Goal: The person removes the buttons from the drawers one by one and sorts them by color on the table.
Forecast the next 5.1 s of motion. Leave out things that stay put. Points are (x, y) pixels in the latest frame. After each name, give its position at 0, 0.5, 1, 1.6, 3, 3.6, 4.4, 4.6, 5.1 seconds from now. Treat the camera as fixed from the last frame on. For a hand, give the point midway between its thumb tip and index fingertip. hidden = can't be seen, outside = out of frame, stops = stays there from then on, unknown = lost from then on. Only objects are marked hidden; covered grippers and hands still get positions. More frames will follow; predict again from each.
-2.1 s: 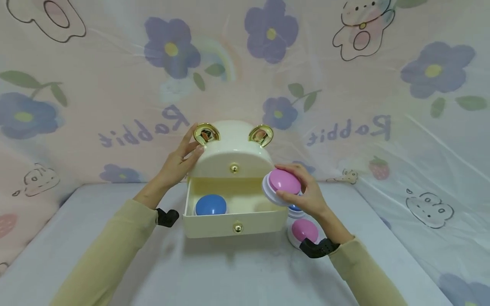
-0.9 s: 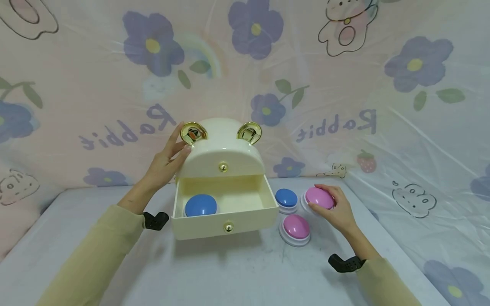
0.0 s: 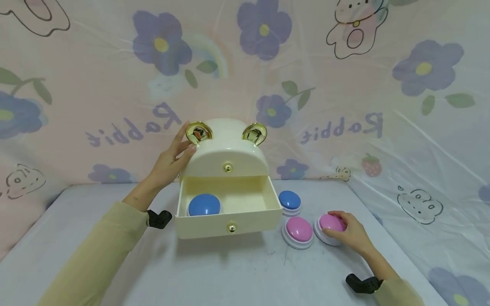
blue button with white base: (204, 207) (204, 207) (204, 207) (204, 207) (204, 207) (204, 207) (207, 205) (213, 204) (230, 200)
right hand: (329, 222) (328, 227) (322, 214) (306, 191) (235, 184) (212, 202) (208, 207) (216, 206) (230, 199)

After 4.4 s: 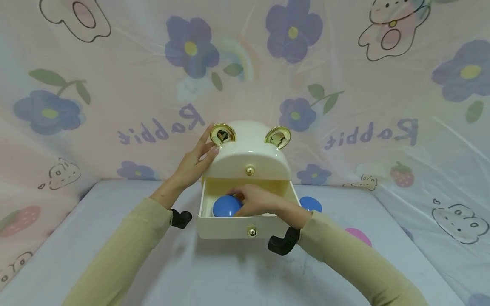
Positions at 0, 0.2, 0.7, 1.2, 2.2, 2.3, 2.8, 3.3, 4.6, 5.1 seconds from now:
blue button with white base: (227, 207) (234, 207) (251, 203) (262, 196) (287, 187) (291, 187) (310, 188) (323, 188) (332, 197) (337, 201)
right hand: (229, 209) (237, 208) (251, 202) (263, 194) (289, 182) (293, 182) (314, 183) (327, 183) (336, 192) (342, 197)

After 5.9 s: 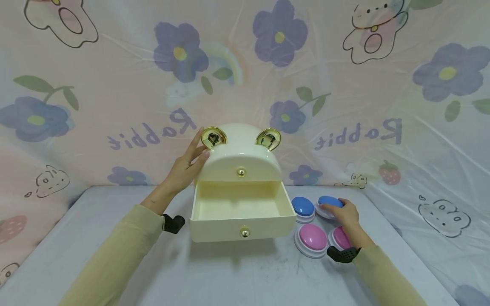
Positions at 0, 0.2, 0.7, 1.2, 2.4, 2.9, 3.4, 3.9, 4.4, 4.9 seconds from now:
right hand: (336, 204) (336, 204) (337, 207) (336, 202) (321, 190) (303, 205) (277, 224) (260, 234) (249, 236) (247, 237)

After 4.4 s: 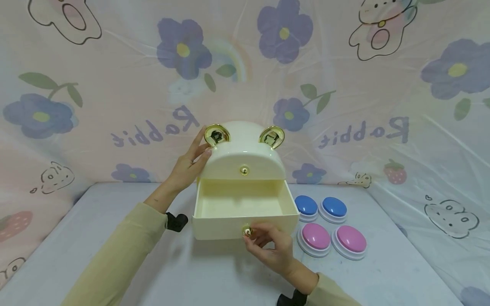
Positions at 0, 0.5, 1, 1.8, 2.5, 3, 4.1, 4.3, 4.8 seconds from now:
cream rectangular drawer with gold knob: (246, 215) (245, 214) (243, 206) (242, 192) stops
left hand: (208, 139) (209, 139) (208, 139) (208, 140) (207, 140) (208, 140) (217, 132) stops
right hand: (251, 235) (249, 235) (244, 220) (243, 198) (244, 197) (241, 212) (241, 214) (241, 215) (241, 223)

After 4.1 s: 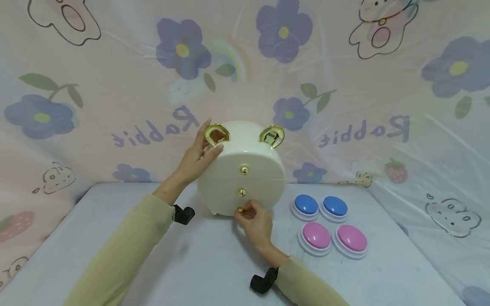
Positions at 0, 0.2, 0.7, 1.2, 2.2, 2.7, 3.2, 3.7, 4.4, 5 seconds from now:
cream curved drawer with gold knob: (240, 209) (241, 210) (241, 213) (242, 220) (243, 227) stops
right hand: (241, 213) (241, 215) (241, 222) (243, 233) (257, 211) (254, 214) (254, 219) (257, 218) (258, 213) (258, 211)

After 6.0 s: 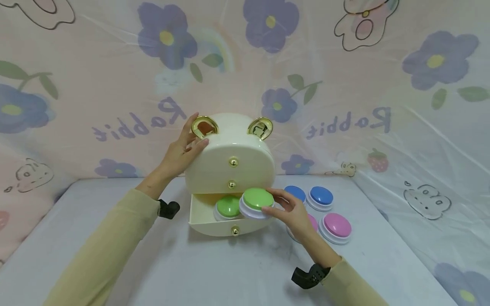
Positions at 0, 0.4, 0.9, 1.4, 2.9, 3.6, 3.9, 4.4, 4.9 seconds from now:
green button with white base: (257, 203) (271, 208) (292, 219) (304, 234) (312, 253) (311, 253) (311, 253) (311, 253) hidden
right hand: (267, 201) (283, 207) (304, 220) (315, 234) (321, 252) (306, 228) (291, 211) (266, 199) (242, 203)

